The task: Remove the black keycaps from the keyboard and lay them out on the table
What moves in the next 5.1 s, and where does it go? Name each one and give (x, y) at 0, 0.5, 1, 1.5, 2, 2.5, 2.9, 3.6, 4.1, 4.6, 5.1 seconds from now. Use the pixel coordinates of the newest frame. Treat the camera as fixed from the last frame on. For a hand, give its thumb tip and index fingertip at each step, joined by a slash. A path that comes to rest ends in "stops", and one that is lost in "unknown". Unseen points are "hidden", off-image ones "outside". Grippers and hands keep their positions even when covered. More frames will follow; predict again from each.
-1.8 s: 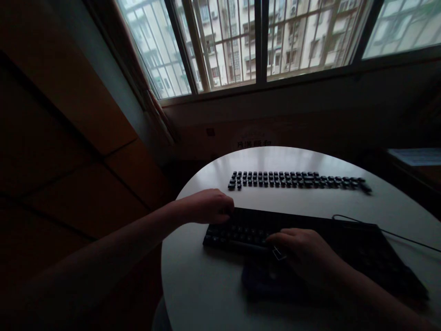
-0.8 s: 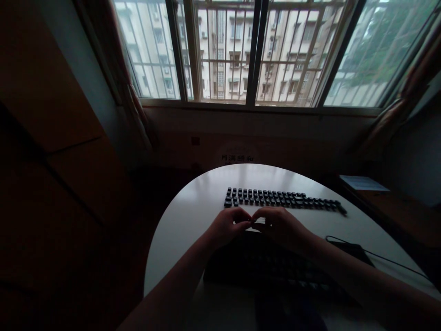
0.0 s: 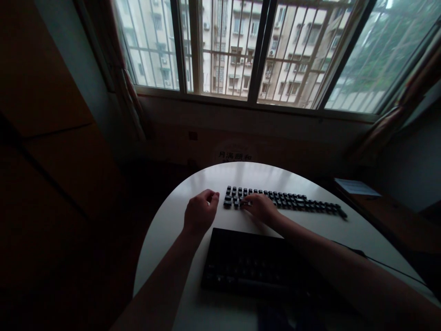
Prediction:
wire keycap puller: hidden hidden hidden (268, 226) (258, 236) (256, 245) (255, 253) (272, 242) (274, 238) (268, 230) hidden
black keycap: hidden hidden hidden hidden hidden hidden hidden (250, 224) (251, 225) (252, 223) (247, 204)
left hand: (218, 194)/(218, 200) (219, 195)/(219, 203) (219, 196)/(220, 203) (234, 209)/(230, 220) (243, 230)/(241, 232) (243, 227)/(238, 232) (243, 227)/(237, 232) (253, 225)/(246, 236) (251, 223)/(247, 235) (251, 222)/(256, 229) (232, 202)/(237, 210)
right hand: (244, 206)/(241, 204) (244, 206)/(241, 204) (246, 199)/(245, 198) (274, 202)/(259, 226) (254, 229)/(253, 241) (249, 249)/(254, 257) (248, 256)/(253, 261) (267, 240)/(265, 248) (267, 231)/(256, 224) (253, 227)/(249, 221) (249, 206)/(247, 203)

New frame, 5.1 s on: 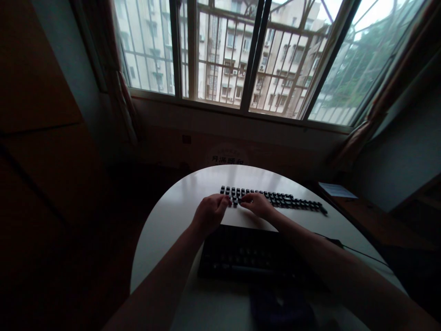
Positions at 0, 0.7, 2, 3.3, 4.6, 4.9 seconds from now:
wire keycap puller: hidden hidden (272, 223) (266, 229) (262, 236) (266, 221)
left hand: (227, 197)/(232, 205) (228, 197)/(231, 206) (233, 204)/(232, 214) (242, 215)/(234, 226) (258, 233)/(249, 236) (248, 215)/(246, 223)
right hand: (242, 204)/(240, 201) (242, 205)/(239, 200) (263, 229)/(256, 227) (259, 231)/(257, 238) (258, 236)/(247, 227) (253, 217)/(248, 214)

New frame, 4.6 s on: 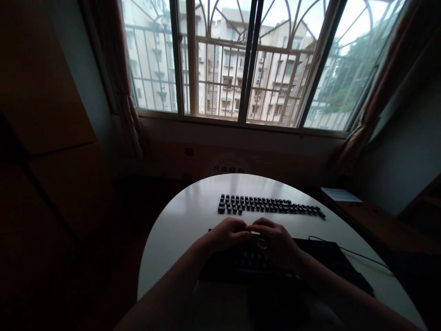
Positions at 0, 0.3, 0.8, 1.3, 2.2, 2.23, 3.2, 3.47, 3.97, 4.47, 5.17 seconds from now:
wire keycap puller: (258, 239) (262, 225) hidden hidden (271, 227) (271, 228) (264, 233) (263, 236) (259, 244) (263, 238) (269, 231)
black keycap: (247, 229) (246, 221) (246, 212) stops
left hand: (253, 235)/(246, 239) (244, 220)/(243, 228) (229, 205)/(231, 223) (229, 204)/(229, 222) (235, 222)/(233, 225) (235, 224)/(234, 225) (240, 228)/(235, 231) (238, 225)/(233, 230) (239, 225)/(234, 229) (244, 218)/(241, 226) (252, 224)/(248, 228)
right hand: (254, 239)/(244, 230) (250, 222)/(245, 219) (247, 212)/(247, 212) (247, 212)/(247, 213) (269, 213)/(262, 233) (268, 214)/(262, 233) (262, 227)/(261, 238) (258, 232)/(258, 243) (253, 246)/(255, 253) unknown

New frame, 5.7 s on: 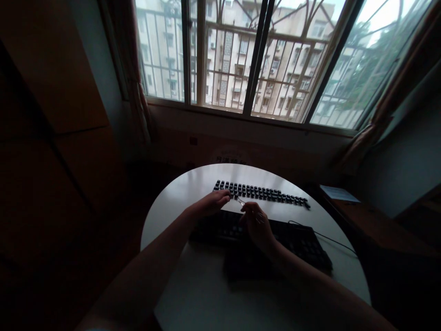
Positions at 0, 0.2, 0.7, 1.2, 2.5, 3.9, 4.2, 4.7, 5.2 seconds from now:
wire keycap puller: (249, 209) (258, 209) (250, 210) (250, 196) hidden (244, 220) (245, 222) (251, 221) (253, 219)
black keycap: (232, 196) (234, 199) (239, 203) (241, 196) stops
left hand: (229, 199)/(230, 203) (233, 202)/(232, 206) (239, 205)/(242, 209) (232, 198)/(235, 202) (230, 211)/(227, 216) (237, 216)/(240, 214) (237, 216)/(240, 213) (241, 204)/(239, 209) (240, 205)/(239, 207)
right hand: (246, 208)/(243, 211) (251, 203)/(250, 210) (246, 207)/(236, 200) (241, 199)/(239, 197) (254, 188)/(250, 191) (239, 223)/(241, 226) (240, 224)/(241, 227) (246, 221)/(245, 223) (250, 218)/(245, 219)

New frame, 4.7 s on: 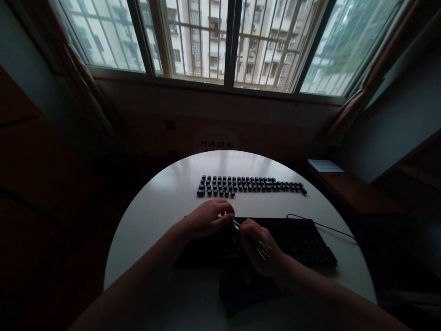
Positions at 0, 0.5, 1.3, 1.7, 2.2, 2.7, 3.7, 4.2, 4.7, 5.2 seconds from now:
wire keycap puller: (249, 237) (253, 236) (251, 224) hidden hidden hidden (260, 211) (251, 223) (247, 233) (257, 223)
black keycap: (231, 219) (234, 212) (236, 211) (231, 197) (238, 193) stops
left hand: (235, 215)/(233, 219) (234, 216)/(232, 218) (235, 214)/(235, 217) (228, 202)/(231, 205) (230, 227)/(223, 227) (231, 233)/(223, 227) (229, 219)/(222, 222) (227, 223)/(221, 223) stops
right hand: (244, 238)/(243, 242) (247, 235)/(242, 239) (242, 216)/(235, 216) (235, 200)/(230, 195) (240, 196)/(237, 194) (238, 195)/(235, 191) (256, 211)/(251, 214) (245, 224)/(246, 231) (239, 236)/(243, 240) (250, 221)/(249, 228)

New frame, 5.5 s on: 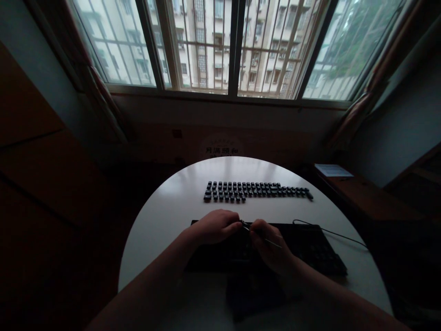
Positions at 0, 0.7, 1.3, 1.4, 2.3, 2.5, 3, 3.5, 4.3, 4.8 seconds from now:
wire keycap puller: (260, 235) (256, 242) (258, 240) (258, 240) hidden hidden hidden (270, 194) (261, 226) (259, 231)
black keycap: (242, 223) (239, 220) (243, 224) (243, 225) (253, 195) (250, 197) stops
left hand: (241, 225)/(236, 229) (237, 224)/(234, 225) (241, 228)/(238, 230) (243, 230)/(239, 232) (233, 209)/(230, 216) (231, 212)/(225, 220) (232, 213)/(224, 223) (232, 212)/(224, 222) (236, 229)/(227, 234) (235, 243)/(229, 241)
right hand: (252, 233)/(252, 238) (250, 238)/(248, 243) (257, 230)/(246, 224) (251, 232)/(243, 226) (253, 198)/(253, 194) (251, 196)/(251, 196) (250, 199)/(248, 197) (264, 185)/(258, 192) (259, 223)/(260, 229) (254, 234)/(256, 240)

